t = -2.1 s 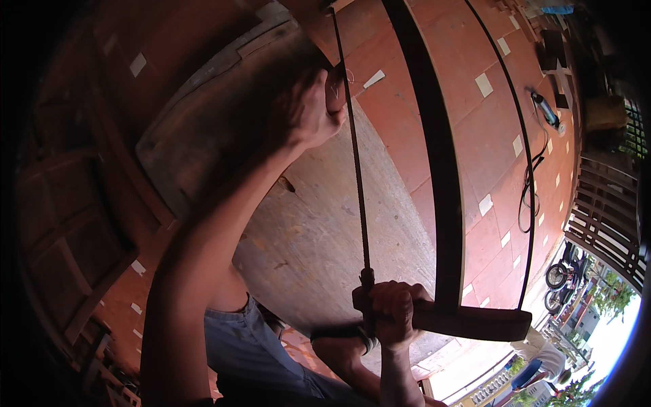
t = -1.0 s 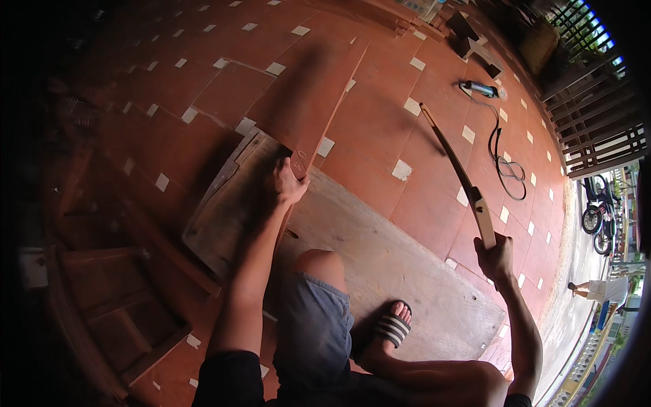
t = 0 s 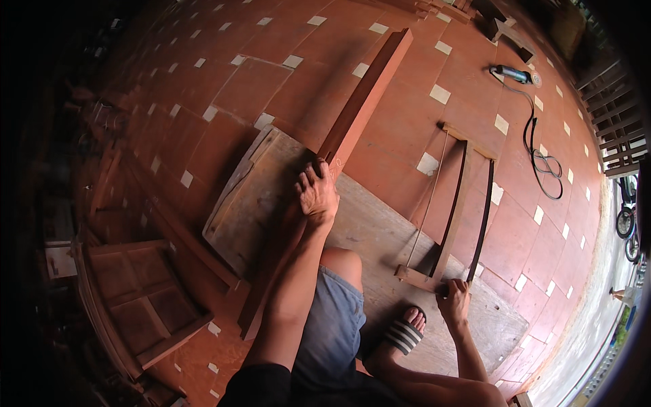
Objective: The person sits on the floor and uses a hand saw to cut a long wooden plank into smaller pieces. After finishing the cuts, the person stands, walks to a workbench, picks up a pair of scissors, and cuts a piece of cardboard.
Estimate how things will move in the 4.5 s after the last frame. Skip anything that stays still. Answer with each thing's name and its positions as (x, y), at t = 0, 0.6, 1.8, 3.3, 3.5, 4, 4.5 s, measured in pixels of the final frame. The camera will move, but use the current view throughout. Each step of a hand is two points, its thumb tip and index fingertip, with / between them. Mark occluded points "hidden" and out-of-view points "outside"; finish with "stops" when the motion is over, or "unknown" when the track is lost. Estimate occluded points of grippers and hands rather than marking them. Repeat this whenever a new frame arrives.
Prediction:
wooden frame saw: (455, 207) (458, 206) (458, 205) (463, 202) (464, 196) (460, 199) (458, 202)
long reddish wooden plank: (331, 163) (307, 175) (183, 271) (158, 292) (157, 300) (137, 295) (130, 279)
left hand: (329, 185)/(318, 161) (333, 184)/(328, 146) (260, 261)/(241, 258) (297, 342)/(270, 335) (295, 336)/(268, 332) (258, 301)/(241, 301) (208, 284)/(196, 282)
right hand: (442, 293)/(447, 286) (446, 292)/(449, 285) (449, 285)/(451, 282) (455, 279)/(461, 273) (459, 273)/(465, 267) (456, 276)/(463, 269) (454, 278)/(461, 271)

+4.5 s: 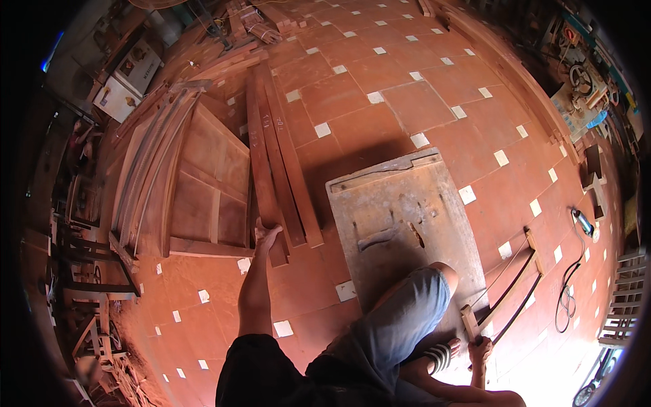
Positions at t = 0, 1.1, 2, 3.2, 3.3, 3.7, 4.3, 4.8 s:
long reddish wooden plank: (260, 163) (267, 149) (276, 158) (287, 150) stops
left hand: (284, 225)/(271, 215) (302, 249)/(278, 218) (317, 250)/(312, 236) (325, 238)/(318, 224) (335, 244)/(329, 227) (357, 264)/(359, 239) (333, 282)/(335, 282) (335, 277)/(329, 273)
right hand: (473, 344)/(481, 341) (474, 346)/(480, 342) (476, 346)/(481, 342) (466, 342)/(475, 336) (465, 343)/(474, 336) (470, 342)/(480, 332) (460, 340)/(469, 329) (462, 342)/(469, 335)

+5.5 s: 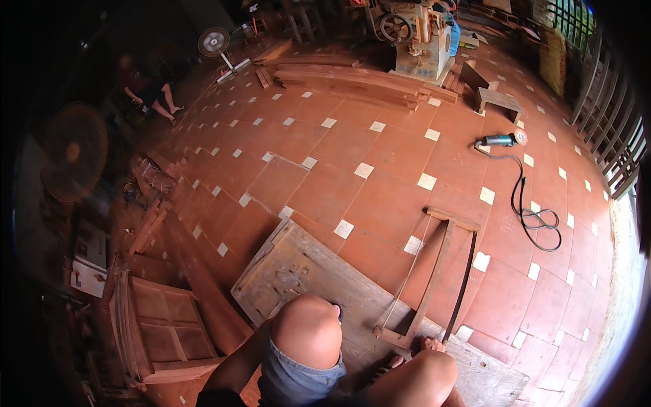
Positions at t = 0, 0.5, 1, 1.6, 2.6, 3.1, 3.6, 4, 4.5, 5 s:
wooden frame saw: (435, 277) (439, 276) (442, 277) (439, 279) (439, 278) (436, 258) (344, 193) (261, 210) (246, 225) (246, 226)
left hand: (305, 323)/(305, 321) (336, 308)/(336, 306) (316, 307)/(311, 299) (309, 309)/(308, 293) (302, 289)/(299, 273) (282, 257)/(274, 244) (284, 280)/(273, 267) (284, 287)/(273, 277) (287, 293)/(278, 285) unknown
right hand: (418, 347)/(421, 342) (423, 347)/(424, 344) (422, 346)/(423, 344) (420, 338)/(422, 333) (420, 346)/(423, 342) (433, 331)/(436, 326) (389, 250)/(389, 244) (292, 237)/(291, 233) (276, 260)/(275, 249) (329, 179)/(331, 174)

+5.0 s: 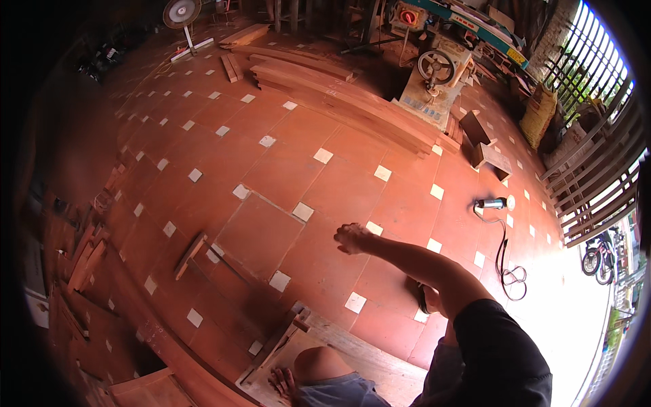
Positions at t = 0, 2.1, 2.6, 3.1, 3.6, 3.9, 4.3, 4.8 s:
long reddish plank with chalk number: (351, 113) (309, 175) (307, 192) (348, 222) (347, 224) (334, 224) (341, 222) (343, 217)
right hand: (342, 249)/(343, 241) (391, 264)/(390, 272) (365, 279)/(363, 284) (404, 303)/(408, 308) (404, 313)/(414, 304) (393, 317)/(401, 308) (396, 318)/(405, 300) (399, 313)/(404, 305)

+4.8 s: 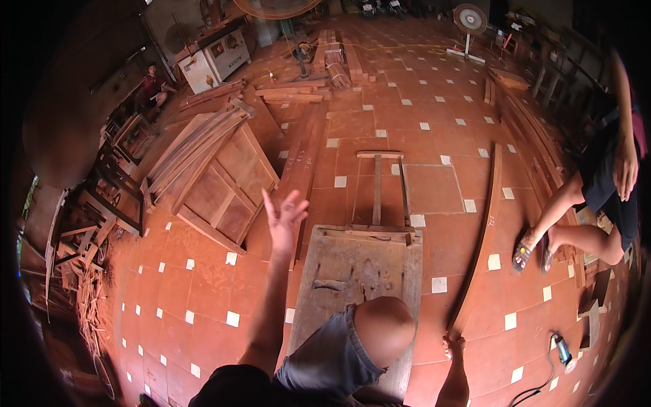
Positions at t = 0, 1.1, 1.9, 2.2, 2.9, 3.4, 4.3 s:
wooden frame saw: (377, 191) (395, 191) (401, 178) (423, 158) (515, 118) (544, 86) (555, 60)
long reddish plank with chalk number: (487, 234) (490, 241) (501, 213) (504, 200) (508, 190) stops
left hand: (292, 201)/(268, 188) (381, 244)/(378, 227) (377, 221)/(376, 209) (408, 184)/(407, 175) (506, 139)/(504, 135) (540, 104)/(538, 103) (550, 66)/(547, 65)
right hand: (443, 335)/(451, 336) (458, 338)/(476, 338) (504, 287)/(509, 298) (524, 267)/(532, 271) (534, 145)/(523, 162) (537, 97)/(532, 106) (557, 75)/(553, 76)

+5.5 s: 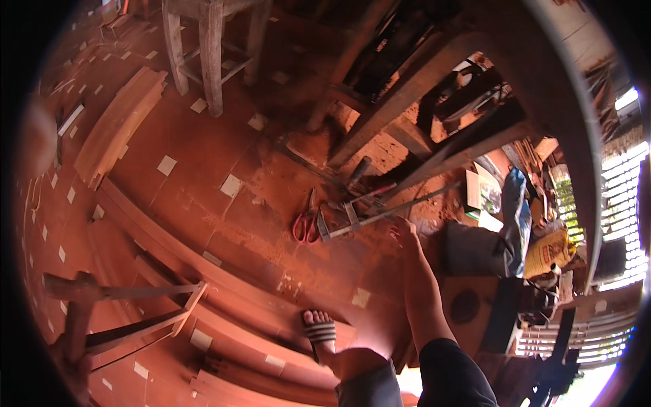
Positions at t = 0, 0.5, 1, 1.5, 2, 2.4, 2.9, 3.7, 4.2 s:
wooden frame saw: (127, 328) (131, 330) (136, 333) (141, 336) (153, 334) (155, 336) (201, 364) (403, 233) (391, 214)
long metal bar clamp: (387, 213) (386, 216) (404, 222) (407, 208) (407, 194) (399, 193) (439, 182) stops
right hand: (397, 218)/(394, 218) (404, 202)/(403, 204) (405, 214)/(399, 213) (383, 213)/(381, 212) (399, 194)/(407, 200) (406, 195)/(411, 189) outside (417, 220)/(417, 218) (417, 198)/(423, 187)

